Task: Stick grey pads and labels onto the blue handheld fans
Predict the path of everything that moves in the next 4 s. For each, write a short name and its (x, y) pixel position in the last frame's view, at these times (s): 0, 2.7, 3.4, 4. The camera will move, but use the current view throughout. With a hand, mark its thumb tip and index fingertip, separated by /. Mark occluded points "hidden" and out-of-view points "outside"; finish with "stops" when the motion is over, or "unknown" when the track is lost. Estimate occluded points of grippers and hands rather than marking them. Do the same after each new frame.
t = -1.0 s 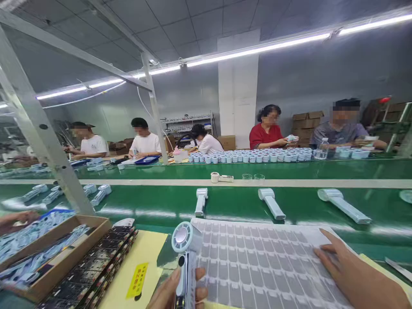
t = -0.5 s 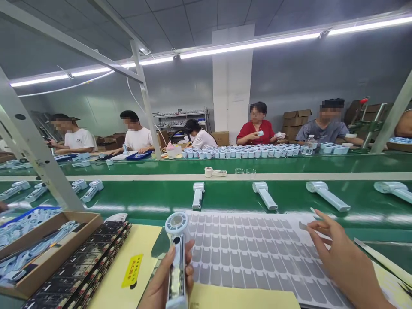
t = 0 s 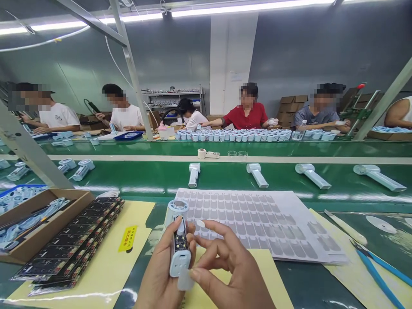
light blue handheld fan: (179, 238) (164, 263) (187, 237) hidden
left hand: (186, 221)/(187, 221) (184, 257)/(178, 255) (184, 226)/(184, 220) unknown
right hand: (198, 277)/(201, 226) (193, 256)/(195, 264) (193, 268)/(195, 269) (194, 256)/(197, 255)

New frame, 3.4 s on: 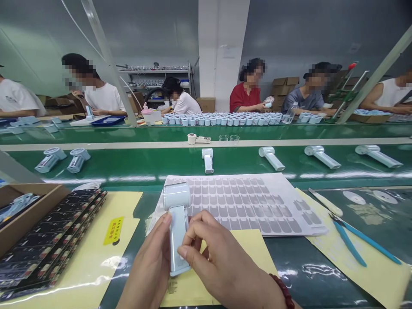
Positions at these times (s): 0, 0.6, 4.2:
light blue handheld fan: (178, 225) hidden (187, 157)
light blue handheld fan: (79, 160) (79, 160) (162, 231)
right hand: (184, 255)/(186, 255) (184, 244)/(188, 242) (178, 257)/(183, 219)

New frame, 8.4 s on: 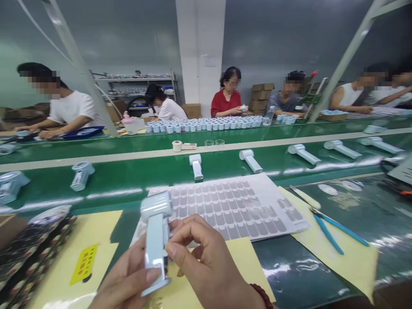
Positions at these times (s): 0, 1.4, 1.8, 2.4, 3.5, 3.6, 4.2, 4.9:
light blue handheld fan: (82, 174) hidden (106, 158) (108, 218) hidden hidden hidden hidden
small grey pad: hidden hidden hidden hidden (141, 281) (142, 280) (145, 276) (130, 297)

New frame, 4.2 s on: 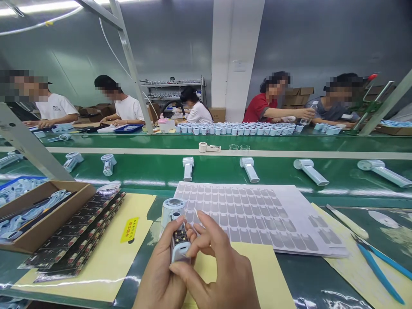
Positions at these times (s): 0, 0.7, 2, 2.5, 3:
light blue handheld fan: (178, 230) (166, 237) (182, 234) (189, 227) (195, 215)
small grey pad: (180, 254) (164, 269) hidden hidden hidden
left hand: (186, 219)/(183, 223) (176, 225)/(177, 225) (179, 224)/(181, 218) (184, 219)/(186, 213) (203, 241)/(193, 215)
right hand: (182, 260)/(199, 213) (183, 271)/(200, 218) (190, 266)/(189, 267) (195, 254)/(192, 257) (200, 235)/(203, 238)

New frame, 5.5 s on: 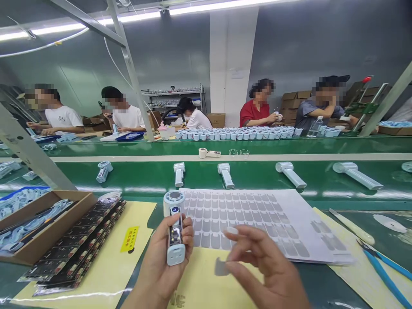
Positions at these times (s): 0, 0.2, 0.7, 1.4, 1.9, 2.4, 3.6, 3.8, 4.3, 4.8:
light blue handheld fan: (174, 227) (177, 239) (173, 243) (175, 243) (166, 248) (162, 254) (185, 240) (186, 238) (180, 195) (182, 173)
small grey pad: (221, 268) (181, 273) (175, 269) (178, 264) (163, 278) hidden hidden hidden hidden hidden
left hand: (177, 219)/(183, 216) (184, 224)/(181, 224) (180, 224)/(178, 224) (180, 228)/(180, 232) (170, 234)/(175, 232) (176, 251)/(180, 242) (182, 229)/(182, 222) (184, 228)/(184, 222) (190, 207)/(187, 191) (185, 175)/(184, 174)
right hand: (219, 258)/(222, 233) (190, 266)/(195, 235) (182, 266)/(189, 236) (174, 269)/(190, 230) (198, 240)/(201, 222) (190, 293)/(187, 296) (189, 265)/(188, 269) (192, 263)/(191, 265) (216, 270)/(221, 236) outside/(232, 260)

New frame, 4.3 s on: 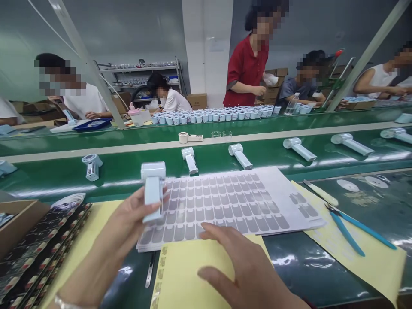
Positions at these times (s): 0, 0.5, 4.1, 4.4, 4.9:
light blue handheld fan: (153, 191) (159, 163) (187, 157) stops
light blue handheld fan: (92, 166) (92, 166) hidden (130, 155) (170, 198)
white sheet of grey pads: (229, 206) (229, 206) (218, 194) (225, 195) (225, 195)
yellow label sheet: (209, 275) (213, 266) hidden hidden (210, 247)
small grey pad: hidden hidden (252, 176) (260, 170) (255, 177)
left hand: (168, 203)/(164, 184) (164, 165)/(162, 164) unknown
right hand: (200, 268)/(204, 229) (222, 293)/(218, 247) (258, 171)/(260, 160) (264, 166)/(272, 156) (266, 167)/(273, 154)

